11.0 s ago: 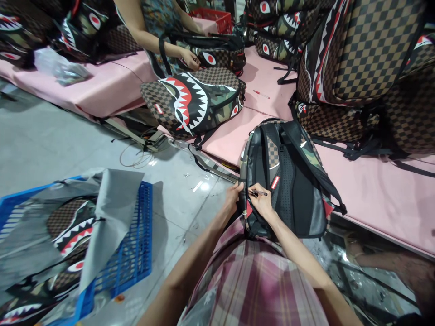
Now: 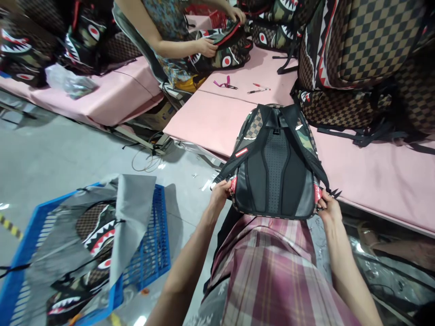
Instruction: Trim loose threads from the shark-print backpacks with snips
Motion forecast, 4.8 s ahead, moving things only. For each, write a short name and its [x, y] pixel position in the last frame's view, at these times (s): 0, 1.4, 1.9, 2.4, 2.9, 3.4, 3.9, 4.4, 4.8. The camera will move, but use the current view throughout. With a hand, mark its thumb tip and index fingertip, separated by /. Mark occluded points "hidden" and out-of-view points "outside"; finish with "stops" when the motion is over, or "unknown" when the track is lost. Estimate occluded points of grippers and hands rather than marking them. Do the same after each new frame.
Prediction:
shark-print checkered and camo backpack: [275, 163] [277, 173] [280, 171] [280, 161] [275, 158] [291, 155] [292, 162] stops
small dark thread snips: [332, 195] hidden hidden hidden hidden [347, 135] [340, 128] stops
left hand: [233, 181]/[229, 189] [271, 198]/[274, 193] [228, 140]/[228, 141] [245, 128]/[241, 127] [316, 144]/[307, 138] [319, 145]/[305, 146] [321, 150]/[308, 149] stops
right hand: [321, 188]/[327, 198] [290, 196]/[290, 197] [340, 161]/[333, 162] [328, 134]/[316, 146] [315, 147]/[313, 159] [344, 136]/[342, 130] [338, 129]/[334, 126] stops

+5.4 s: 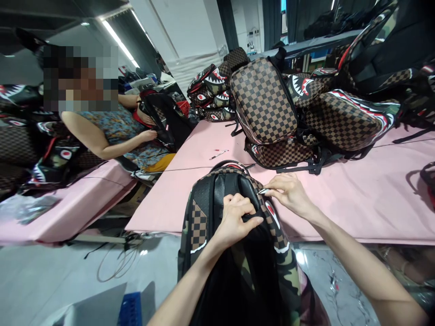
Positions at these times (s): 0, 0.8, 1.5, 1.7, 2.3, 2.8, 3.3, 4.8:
right hand: [266, 190]/[265, 189] [261, 194]/[258, 195] [272, 196]/[273, 195] [270, 196]/[271, 195] [271, 194]/[270, 193] stops

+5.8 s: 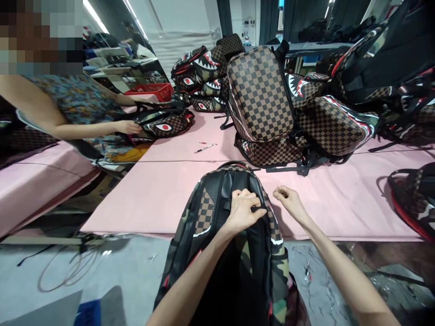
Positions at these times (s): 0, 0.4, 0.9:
small dark thread snips: [281, 194] [274, 195] [271, 193]

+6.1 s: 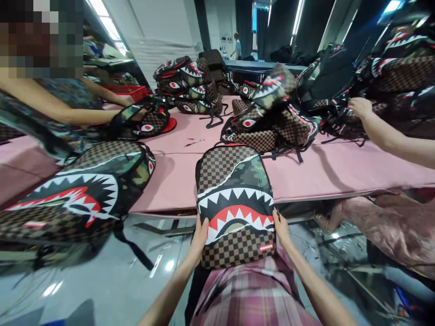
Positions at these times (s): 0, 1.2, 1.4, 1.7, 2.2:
shark-print checkered and camo backpack: [235, 205] [230, 195] [232, 195] [236, 199] [236, 201]
small dark thread snips: [277, 216] [267, 206] [269, 210] [276, 226] [271, 176]
right hand: [275, 210]/[270, 208] [270, 208]/[264, 203] [272, 213]/[264, 212] [277, 222]/[273, 226] [274, 179]/[272, 173]

